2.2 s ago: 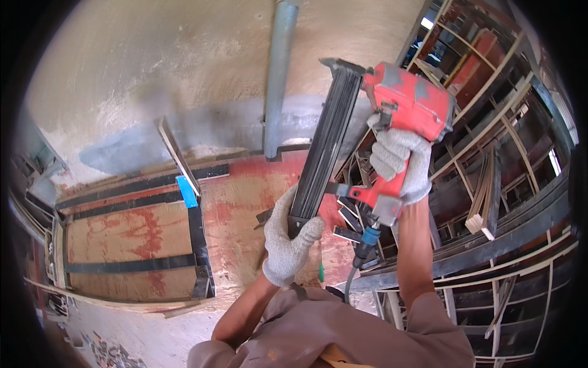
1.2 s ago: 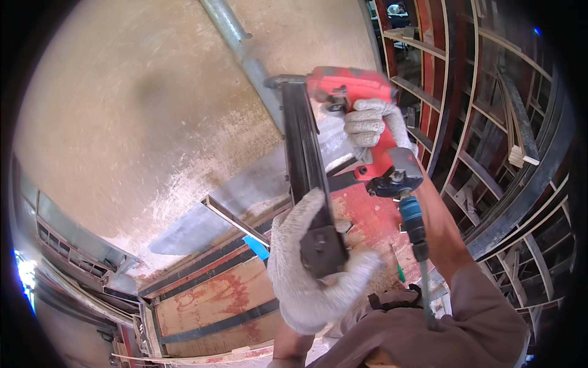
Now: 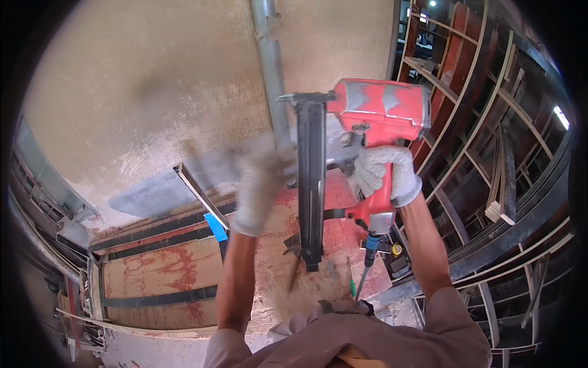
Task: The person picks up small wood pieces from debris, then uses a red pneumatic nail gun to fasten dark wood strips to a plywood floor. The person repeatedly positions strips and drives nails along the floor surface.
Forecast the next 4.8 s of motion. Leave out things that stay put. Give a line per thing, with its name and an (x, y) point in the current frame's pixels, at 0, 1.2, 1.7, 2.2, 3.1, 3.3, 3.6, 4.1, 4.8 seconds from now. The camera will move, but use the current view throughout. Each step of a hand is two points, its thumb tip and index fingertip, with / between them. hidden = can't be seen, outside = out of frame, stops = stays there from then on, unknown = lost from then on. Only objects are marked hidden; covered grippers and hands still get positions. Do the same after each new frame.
red pneumatic nail gun: (358, 147) (339, 172) (341, 188) (348, 186) (258, 224) (255, 245) (265, 256) (280, 237) (290, 232)
claw hammer with wooden handle: (295, 265) (295, 265) (295, 265) (295, 265) (295, 265) (295, 265) (309, 256) (264, 213) (279, 209)
left hand: (257, 152)/(287, 139) (303, 159)/(317, 143) (319, 161)/(326, 136) (344, 168)/(337, 144) (259, 244)/(258, 249) (253, 268)/(252, 271) (264, 280)/(258, 279) (276, 254)/(269, 250) (285, 250)/(282, 251)
right hand: (374, 156)/(386, 175) (359, 151)/(369, 163) (364, 145)/(361, 144) (363, 150)/(366, 151) (328, 268)/(331, 274) (298, 267)/(310, 271) (302, 259)/(309, 263) (268, 215)/(282, 226) (278, 221)/(295, 225)

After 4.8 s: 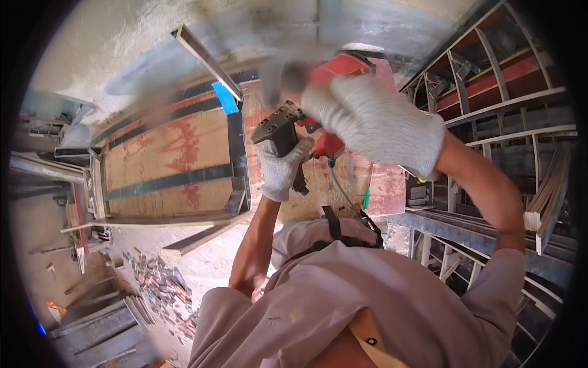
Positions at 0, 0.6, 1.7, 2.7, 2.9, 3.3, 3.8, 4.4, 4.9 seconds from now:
red pneumatic nail gun: (314, 120) (312, 119) (312, 130) (313, 152) (315, 150) (340, 161) (359, 168) (364, 150) (351, 152)
claw hammer with wooden handle: (311, 92) (315, 93) (322, 92) (370, 130) (362, 126) (356, 132) (345, 141) (325, 158) (325, 158)
left hand: (303, 143)/(298, 143) (307, 146)/(301, 146) (302, 144)/(296, 144) (253, 146)/(290, 147) (256, 145)/(292, 147) (286, 154)/(306, 164) (308, 211)/(314, 183) (334, 178)/(321, 164) (325, 200)/(317, 199)
right hand: (304, 111)/(329, 120) (316, 108)/(324, 114) (329, 106)/(354, 132) (365, 139)/(372, 135) (351, 134)/(348, 143) (349, 145)/(355, 153) (371, 158)/(375, 166) (374, 143)/(380, 157) (361, 149)/(367, 166)

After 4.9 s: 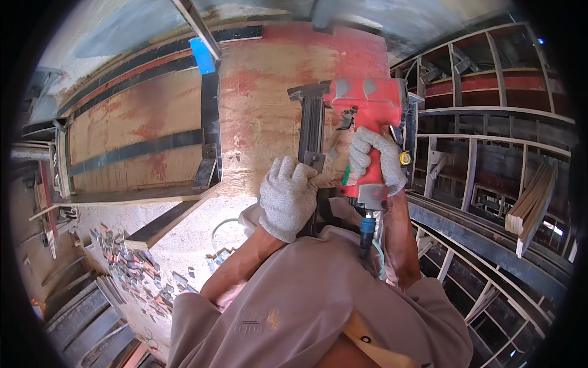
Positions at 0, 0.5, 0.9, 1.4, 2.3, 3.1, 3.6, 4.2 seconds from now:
red pneumatic nail gun: (354, 129) (359, 128) (375, 114) (386, 114) (384, 117) (391, 112) (387, 115) (375, 109)
left hand: (319, 178)/(310, 178) (324, 128)/(307, 119) (335, 99)/(323, 98) (341, 96)/(328, 89) (339, 95)/(316, 87) (341, 85)/(314, 86) (352, 94)/(339, 85) (311, 234)/(307, 230)
right hand: (365, 128)/(369, 147) (372, 129)/(378, 150) (386, 122)/(386, 140) (385, 141)/(390, 151) (398, 132)/(407, 156) (398, 126)/(413, 152) (404, 128)/(414, 152) (402, 99)/(413, 119)

